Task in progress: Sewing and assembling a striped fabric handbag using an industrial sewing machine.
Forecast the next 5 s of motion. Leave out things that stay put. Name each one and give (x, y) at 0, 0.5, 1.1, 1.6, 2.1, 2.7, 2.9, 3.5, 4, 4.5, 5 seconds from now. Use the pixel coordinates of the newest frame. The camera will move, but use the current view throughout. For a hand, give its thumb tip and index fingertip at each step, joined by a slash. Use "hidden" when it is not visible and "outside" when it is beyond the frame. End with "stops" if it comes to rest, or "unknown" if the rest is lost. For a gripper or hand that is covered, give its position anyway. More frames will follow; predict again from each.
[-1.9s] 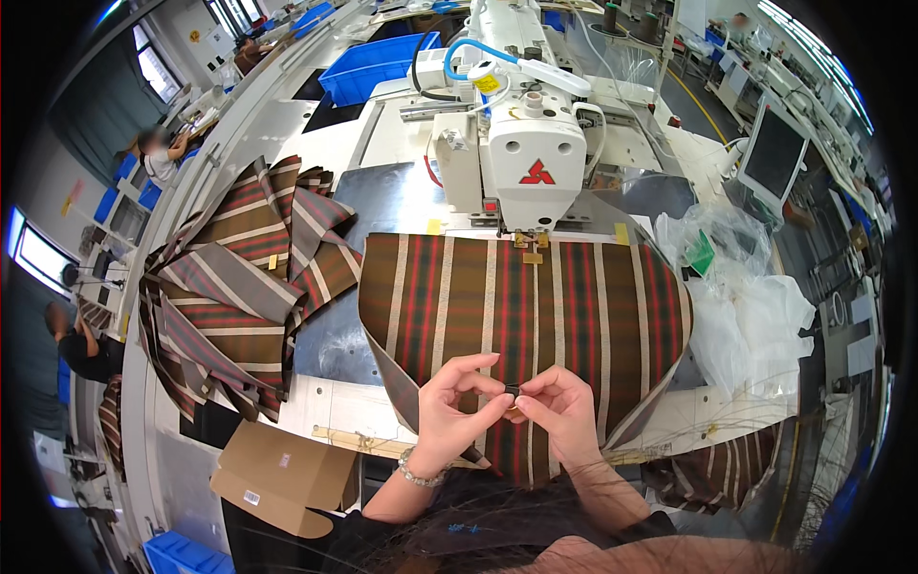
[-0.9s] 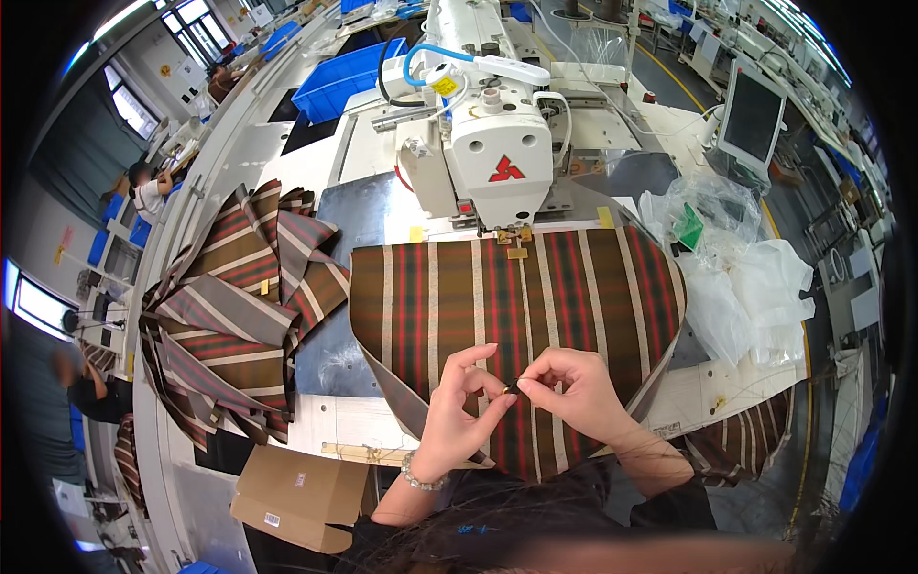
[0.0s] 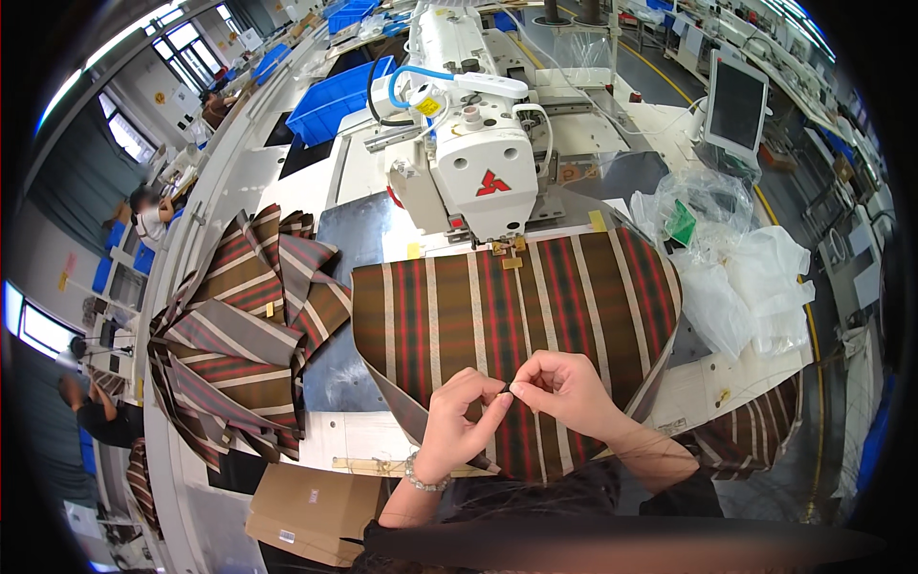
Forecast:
metal ring with black strap loop: (506, 389) (505, 382) (513, 371) (548, 301) (519, 265) stops
left hand: (507, 396)/(502, 394) (506, 389)/(505, 387) (517, 385)/(511, 377) (512, 397)/(505, 383) (486, 326)/(477, 315) (516, 270)/(512, 275) (515, 274)/(512, 279) (514, 274)/(513, 275) (493, 283)/(494, 265) (490, 279)/(484, 271) (488, 275)/(477, 277)
right hand: (516, 389)/(516, 389) (516, 382)/(519, 386) (521, 358)/(528, 355) (551, 290)/(555, 288) (516, 251)/(513, 238) (521, 259)/(520, 252) (524, 263)/(525, 257) (523, 274)/(524, 266) (523, 267)/(528, 262) (528, 274)/(530, 270) (525, 266)/(527, 258)

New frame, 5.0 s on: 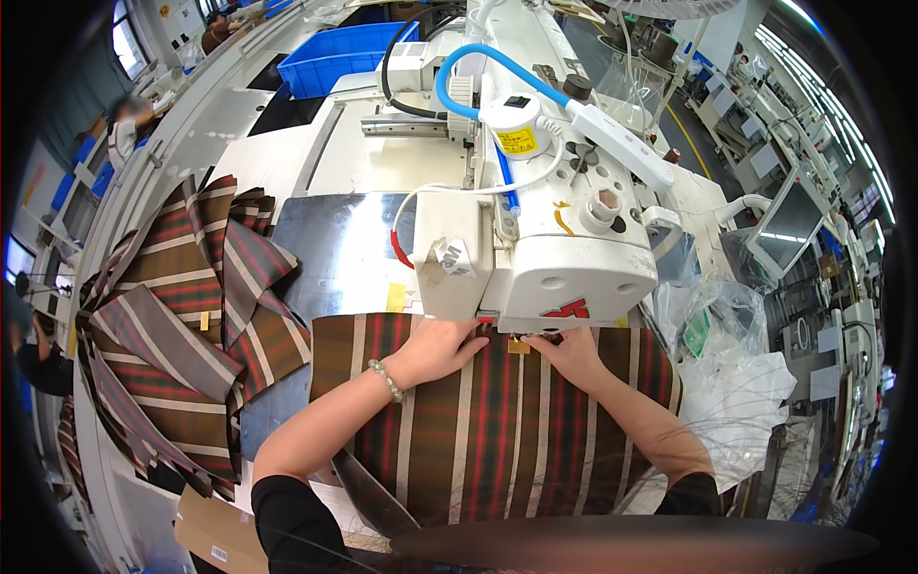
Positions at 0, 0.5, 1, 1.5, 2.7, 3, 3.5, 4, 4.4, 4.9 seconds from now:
left hand: (482, 343)/(468, 340) (493, 339)/(470, 345) (485, 342)/(481, 340) (480, 341)/(481, 335) (479, 346)/(494, 330) (484, 343)/(495, 330) (483, 344)/(495, 329) (484, 337)/(480, 332) (483, 346)/(485, 336) (490, 342)/(490, 335)
right hand: (527, 340)/(530, 329) (530, 340)/(531, 317) (550, 340)/(532, 336) (546, 342)/(528, 338) (534, 367)/(520, 364) (532, 355)/(521, 341) (526, 357)/(527, 338) (520, 358)/(528, 341) (523, 354)/(525, 343) (527, 344)/(531, 335)

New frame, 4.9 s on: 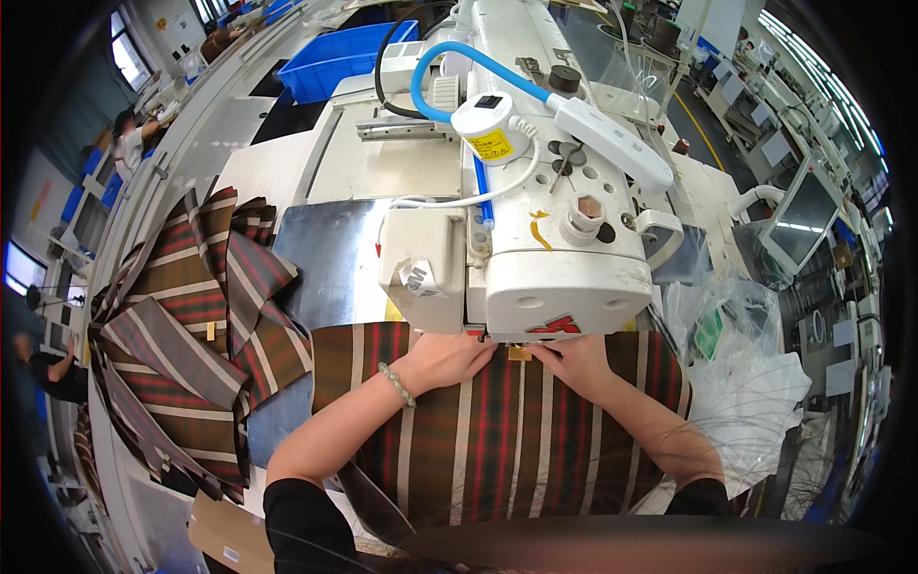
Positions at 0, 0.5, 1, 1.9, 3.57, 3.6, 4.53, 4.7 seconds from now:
left hand: (492, 349)/(493, 341) (483, 354)/(484, 334) (494, 348)/(488, 336) (483, 368)/(486, 359) (490, 364)/(500, 345) (492, 363)/(503, 344) (480, 365)/(491, 344) (465, 349)/(462, 333)
right hand: (530, 350)/(534, 341) (529, 353)/(535, 345) (534, 354)/(538, 349) (535, 364)/(535, 343) (530, 354)/(533, 344) (530, 355)/(533, 346) (543, 358)/(532, 345) (549, 354)/(552, 346)

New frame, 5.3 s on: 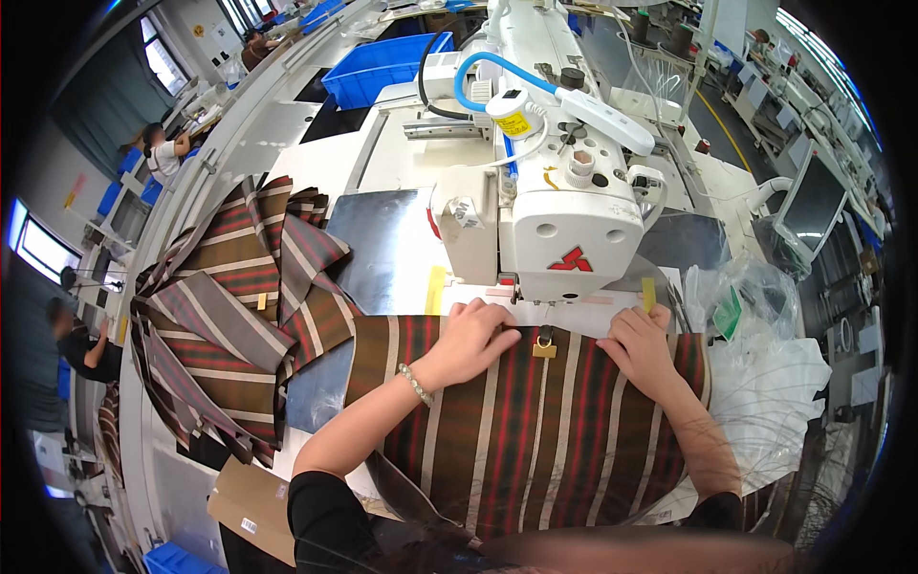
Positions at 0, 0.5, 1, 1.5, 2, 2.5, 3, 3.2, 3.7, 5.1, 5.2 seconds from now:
striped fabric panel with tan label: (528, 423) (530, 497) (534, 519) (540, 514) (536, 486) (523, 464) (518, 462) (517, 457) (520, 459) (513, 432) (513, 432)
metal ring with black strap loop: (545, 337) (544, 422) (550, 450) (557, 450) (563, 414) (553, 383) (543, 374) (538, 367) (539, 379) (521, 347) (521, 349)
left hand: (509, 334)/(501, 327) (539, 446)/(535, 424) (546, 474)/(537, 449) (551, 478)/(546, 451) (563, 435)/(543, 413) (550, 389)/(539, 378) (532, 369)/(531, 369) (523, 366)/(527, 362) (521, 378)/(531, 369) (523, 348)/(506, 347) (521, 349)/(503, 350)
right hand: (602, 344)/(615, 339) (633, 419)/(645, 419) (643, 426)/(649, 431) (642, 409)/(645, 417) (648, 382)/(652, 392) (640, 362)/(648, 373) (586, 422)/(597, 421) (538, 436)/(543, 418) (549, 384)/(549, 392) (506, 435)/(519, 435) (505, 437)/(518, 437)

